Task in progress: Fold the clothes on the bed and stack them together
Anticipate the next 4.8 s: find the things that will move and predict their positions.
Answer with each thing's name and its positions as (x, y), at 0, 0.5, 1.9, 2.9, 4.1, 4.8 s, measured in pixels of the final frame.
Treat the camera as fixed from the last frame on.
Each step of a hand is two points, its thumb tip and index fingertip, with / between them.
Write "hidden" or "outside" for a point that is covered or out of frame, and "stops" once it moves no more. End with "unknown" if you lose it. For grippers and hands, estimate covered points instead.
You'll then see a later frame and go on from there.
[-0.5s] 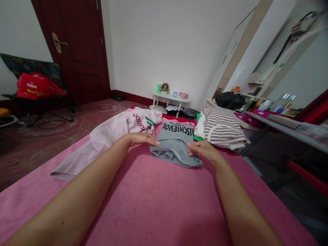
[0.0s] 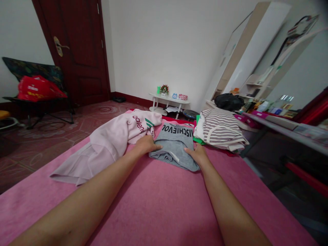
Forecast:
grey shirt with black lettering: (174, 147) (191, 164) hidden (227, 127) stops

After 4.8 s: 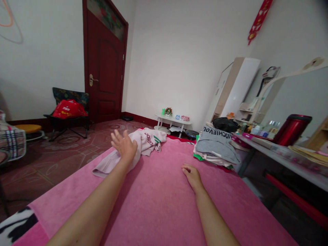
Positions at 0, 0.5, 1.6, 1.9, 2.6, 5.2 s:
pale pink sweatshirt: (134, 150) (134, 152) (155, 162) (158, 162) (170, 185) (160, 178)
left hand: (135, 142)/(128, 133) (158, 160)/(163, 158) (152, 156)/(150, 147) (152, 146)/(151, 145) (156, 155)/(164, 143) (191, 207)/(198, 202)
right hand: (184, 169)/(181, 167) (186, 164)/(184, 164) (166, 170)/(164, 166) (178, 163)/(177, 164) (202, 145)/(204, 145) (182, 161)/(178, 159)

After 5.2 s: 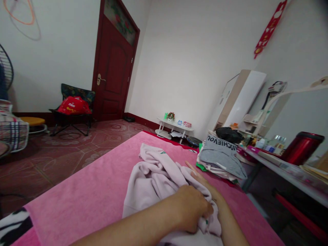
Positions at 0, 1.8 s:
pale pink sweatshirt: (163, 188) (175, 199)
right hand: (189, 172)/(183, 168) (206, 172)/(203, 172)

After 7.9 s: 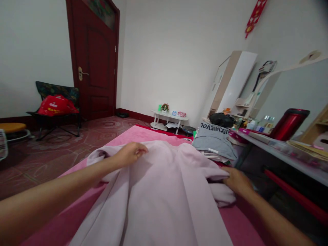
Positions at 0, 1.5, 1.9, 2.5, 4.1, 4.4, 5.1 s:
pale pink sweatshirt: (161, 191) (177, 189) (163, 185) (165, 186) (162, 205) (165, 200) (165, 185)
left hand: (143, 153)/(147, 154) (145, 206)/(156, 188) unknown
right hand: (224, 178)/(220, 174) (189, 160)/(188, 157) (192, 158)/(191, 156) (196, 158)/(200, 156) (215, 200)/(213, 187) (219, 186)/(219, 182) (199, 163)/(205, 159)

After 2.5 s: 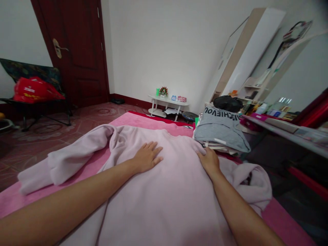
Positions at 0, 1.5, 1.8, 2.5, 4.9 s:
pale pink sweatshirt: (161, 186) (154, 223) (159, 216) (161, 183) (132, 217)
left hand: (163, 159)/(163, 149) (48, 245)/(113, 182) (86, 177)/(105, 175) (139, 139)/(134, 131) outside
right hand: (199, 151)/(204, 148) (226, 209)/(222, 190) (232, 192)/(230, 184) (203, 157)/(210, 151) unknown

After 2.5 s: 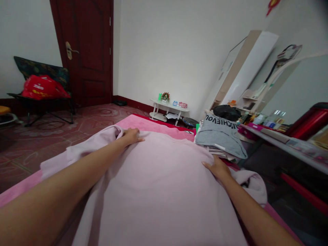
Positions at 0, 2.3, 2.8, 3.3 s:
pale pink sweatshirt: (164, 184) (146, 206) (146, 191) (151, 193)
left hand: (144, 140)/(139, 134) outside (77, 161)/(77, 147) (103, 96)/(107, 90)

